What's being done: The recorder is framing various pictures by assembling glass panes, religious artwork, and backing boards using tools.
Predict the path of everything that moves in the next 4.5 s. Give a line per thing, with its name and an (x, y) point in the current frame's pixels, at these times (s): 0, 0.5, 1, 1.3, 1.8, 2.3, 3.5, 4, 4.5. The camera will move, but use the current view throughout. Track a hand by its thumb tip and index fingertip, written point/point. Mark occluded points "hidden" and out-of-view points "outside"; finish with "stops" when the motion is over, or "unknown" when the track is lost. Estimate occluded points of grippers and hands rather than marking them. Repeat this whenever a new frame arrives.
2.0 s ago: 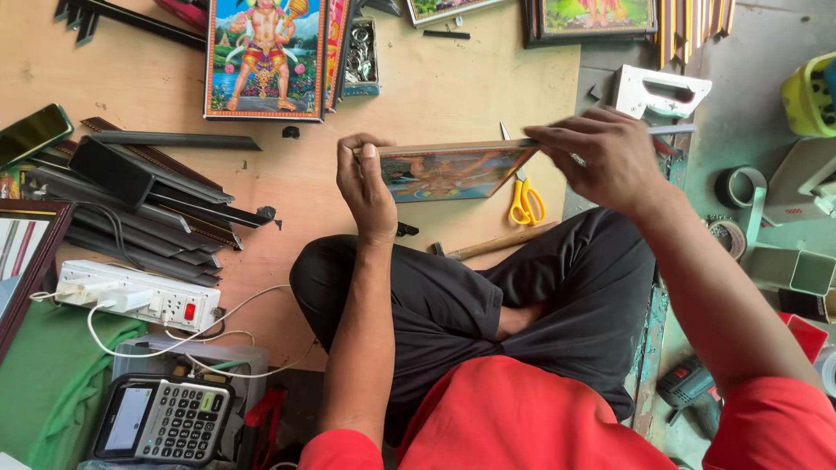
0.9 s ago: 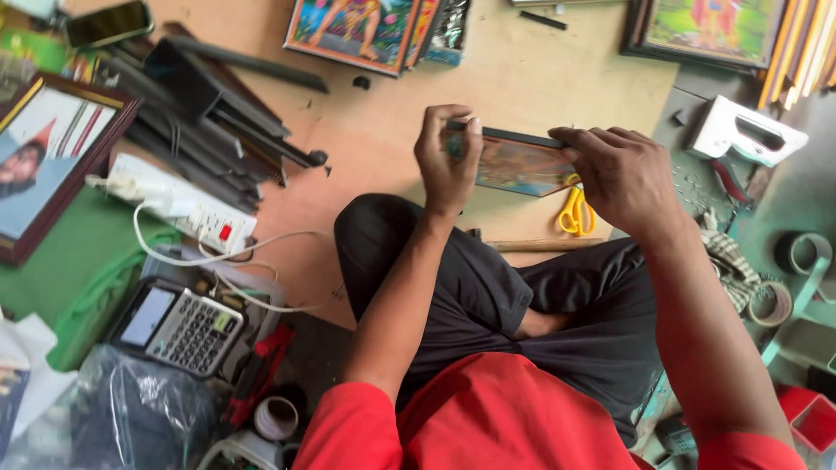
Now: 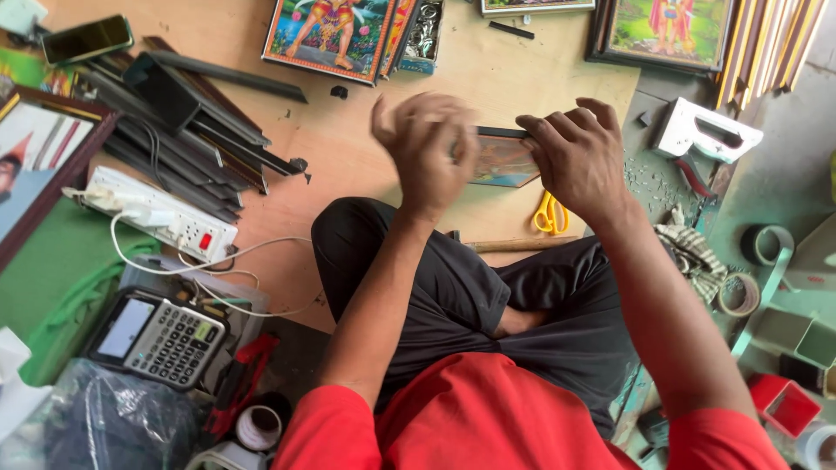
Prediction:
framed Hanuman picture with black edging: (490, 155) (518, 164) (527, 167) (518, 164) (514, 161) (496, 159) (504, 165) stops
left hand: (455, 118)/(454, 110) (507, 146)/(502, 133) (514, 150)/(505, 138) (507, 146)/(498, 136) (501, 144)/(498, 136) (501, 146)/(499, 136) (512, 152)/(503, 148) (506, 159)/(495, 155) (502, 153)/(503, 141)
right hand: (522, 141)/(522, 120) (641, 163)/(655, 164) (615, 195)/(622, 196) (641, 187)/(642, 185) (545, 140)/(545, 128) (511, 142)/(514, 133) (529, 169)/(509, 141) (504, 167)/(496, 152) (536, 130)/(536, 120)

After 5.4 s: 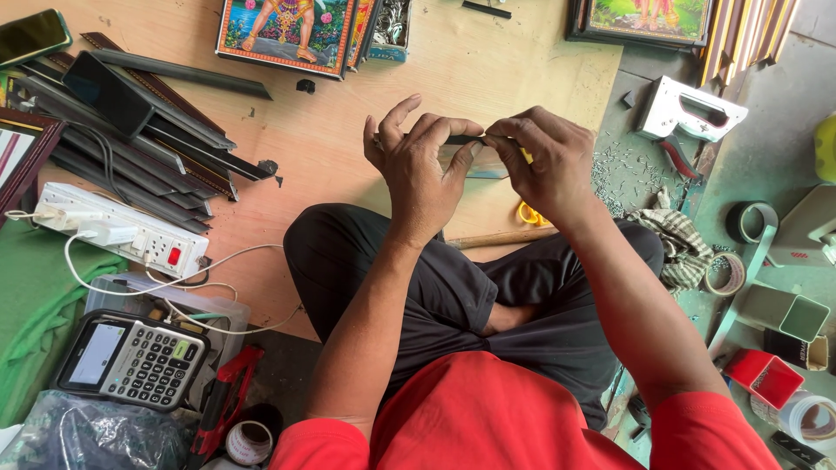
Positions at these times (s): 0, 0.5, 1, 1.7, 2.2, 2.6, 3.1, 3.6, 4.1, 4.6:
framed Hanuman picture with black edging: (475, 154) (472, 156) (498, 152) (501, 151) (496, 153) (495, 154) (489, 154) outside outside outside
wooden-handled hammer: (496, 239) (496, 239) (479, 241) (639, 210) (595, 162) (634, 180) (577, 179) (514, 223) (513, 214) (513, 214)
small black corner piece: (627, 99) (627, 99) (627, 99) (627, 99) (627, 99) (627, 99) (627, 99) (627, 99) (627, 99) (628, 118)
left hand: (482, 146)/(476, 133) (485, 145)/(477, 140) (487, 143)/(480, 140) (492, 145)/(486, 140) (492, 145)/(483, 138) (469, 147)/(483, 135) (464, 143)/(475, 128) (290, 32)/(289, 35) (309, 67)/(308, 82) (279, 63)/(271, 66)
right hand: (487, 138)/(493, 130) (492, 150)/(481, 135) (492, 243)/(488, 222) (608, 246)/(607, 209) (611, 194)/(619, 160) (625, 199)/(625, 169) (588, 208)/(589, 179) (522, 225)/(521, 214) (641, 148)/(638, 143) (631, 125)/(629, 117)

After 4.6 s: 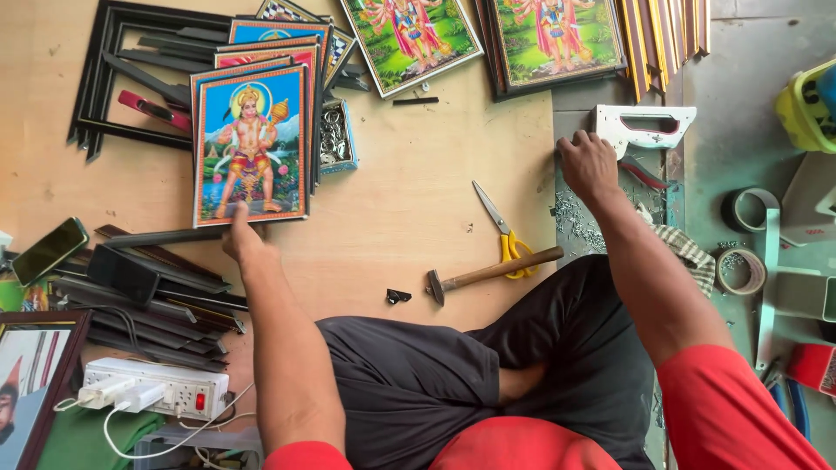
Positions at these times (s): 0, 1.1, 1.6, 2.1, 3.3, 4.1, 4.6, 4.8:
framed Hanuman picture with black edging: (251, 146) (353, 224) (347, 228) (346, 231) (334, 239) stops
small black corner piece: (562, 149) (436, 214) (416, 219) (420, 218) (389, 233) (400, 233) (395, 236) (393, 236)
left hand: (242, 203)/(238, 205) (436, 230)/(404, 204) (444, 220)/(398, 204) (442, 209)/(412, 199) (433, 217)/(406, 214) stops
right hand: (568, 154)/(563, 147) (449, 213)/(444, 193) (448, 208)/(437, 180) (554, 224)/(563, 195) (572, 190)/(575, 195) (529, 187)/(524, 181) (433, 213)/(437, 210) (431, 213)/(436, 210)

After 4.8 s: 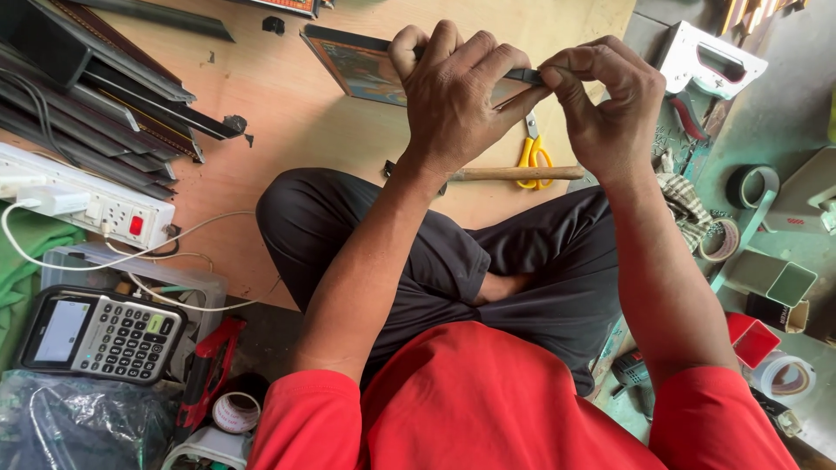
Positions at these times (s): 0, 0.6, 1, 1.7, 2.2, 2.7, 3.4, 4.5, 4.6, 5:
framed Hanuman picture with black edging: (415, 72) (417, 74) (411, 73) (416, 68) (414, 68) (416, 71) (491, 97) (520, 89) (522, 86) (533, 87)
wooden-handled hammer: (503, 174) (503, 174) (496, 177) (629, 114) (671, 110) (578, 157) (492, 239) stops
left hand: (553, 83)/(520, 65) (550, 83)/(522, 69) (548, 87)/(516, 71) (550, 81)/(518, 66) (548, 81)/(515, 64) (530, 77)/(512, 55) (399, 101)/(389, 88) (424, 87)/(431, 68) (425, 87)/(429, 70) (431, 93)/(431, 82)
right hand: (545, 74)/(551, 72) (538, 74)/(541, 69) (522, 172)/(515, 145) (665, 168)/(681, 126) (691, 181)/(681, 168) (600, 203)/(596, 174) (594, 145)/(604, 131) (440, 79)/(443, 72) (438, 79)/(441, 72) (439, 95)/(433, 83)

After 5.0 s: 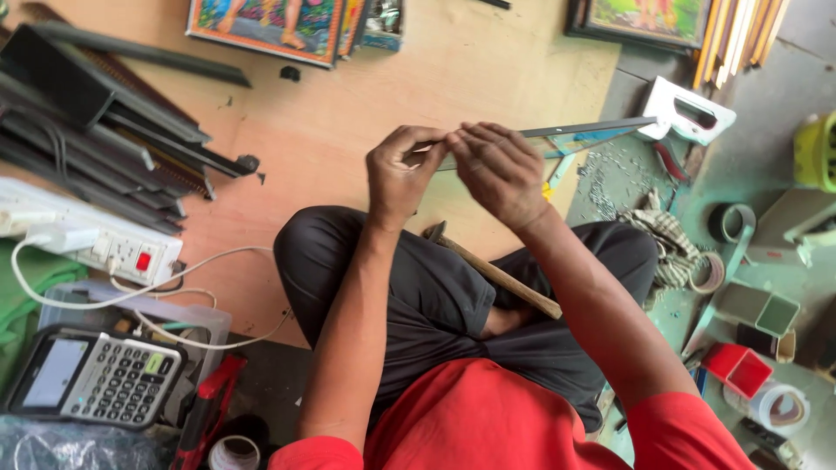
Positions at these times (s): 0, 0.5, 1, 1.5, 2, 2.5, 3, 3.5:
framed Hanuman picture with black edging: (542, 142) (538, 148) (542, 146) (542, 148) (539, 147) (535, 144) (532, 142) (513, 136)
wooden-handled hammer: (494, 273) (495, 261) (525, 179) (535, 174) (524, 176) (565, 169) (513, 185) (499, 242)
left hand: (444, 142)/(445, 132) (447, 150)/(446, 144) (443, 149)/(443, 144) (443, 149)/(444, 144) (443, 148)/(443, 145) (432, 145)/(408, 97) (429, 141)/(425, 106) (443, 122)/(454, 110)
right hand: (453, 146)/(450, 136) (491, 268)/(480, 243) (541, 215)/(543, 172) (528, 199)/(538, 179) (542, 205)/(542, 170) (564, 203)/(556, 179) (542, 221)/(532, 185) (553, 221)/(550, 199)

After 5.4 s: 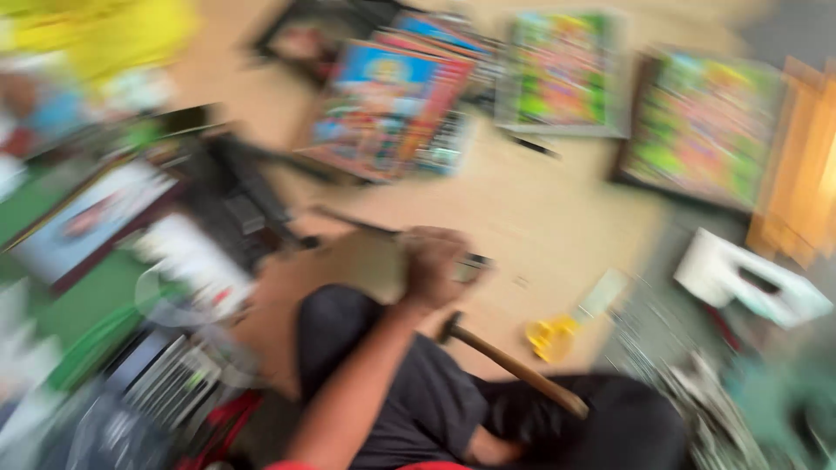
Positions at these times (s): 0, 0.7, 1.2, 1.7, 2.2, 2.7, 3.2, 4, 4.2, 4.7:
framed Hanuman picture with black edging: (385, 248) (380, 243) (397, 228) (390, 227) (396, 226) (397, 237) stops
handful of black corner pieces: hidden hidden (681, 237) (629, 246) (645, 254) stops
small black corner piece: hidden hidden hidden hidden hidden (580, 300) (550, 278) (500, 265) (499, 270) (486, 270)
left hand: (487, 267)/(466, 253) (474, 270)/(449, 244) (492, 263)/(467, 239) (491, 261)/(469, 236) (489, 265)/(477, 228) (494, 267)/(478, 251) (501, 278)/(477, 257) (501, 281)/(477, 259) (500, 280)/(477, 259) (499, 293)/(488, 255)

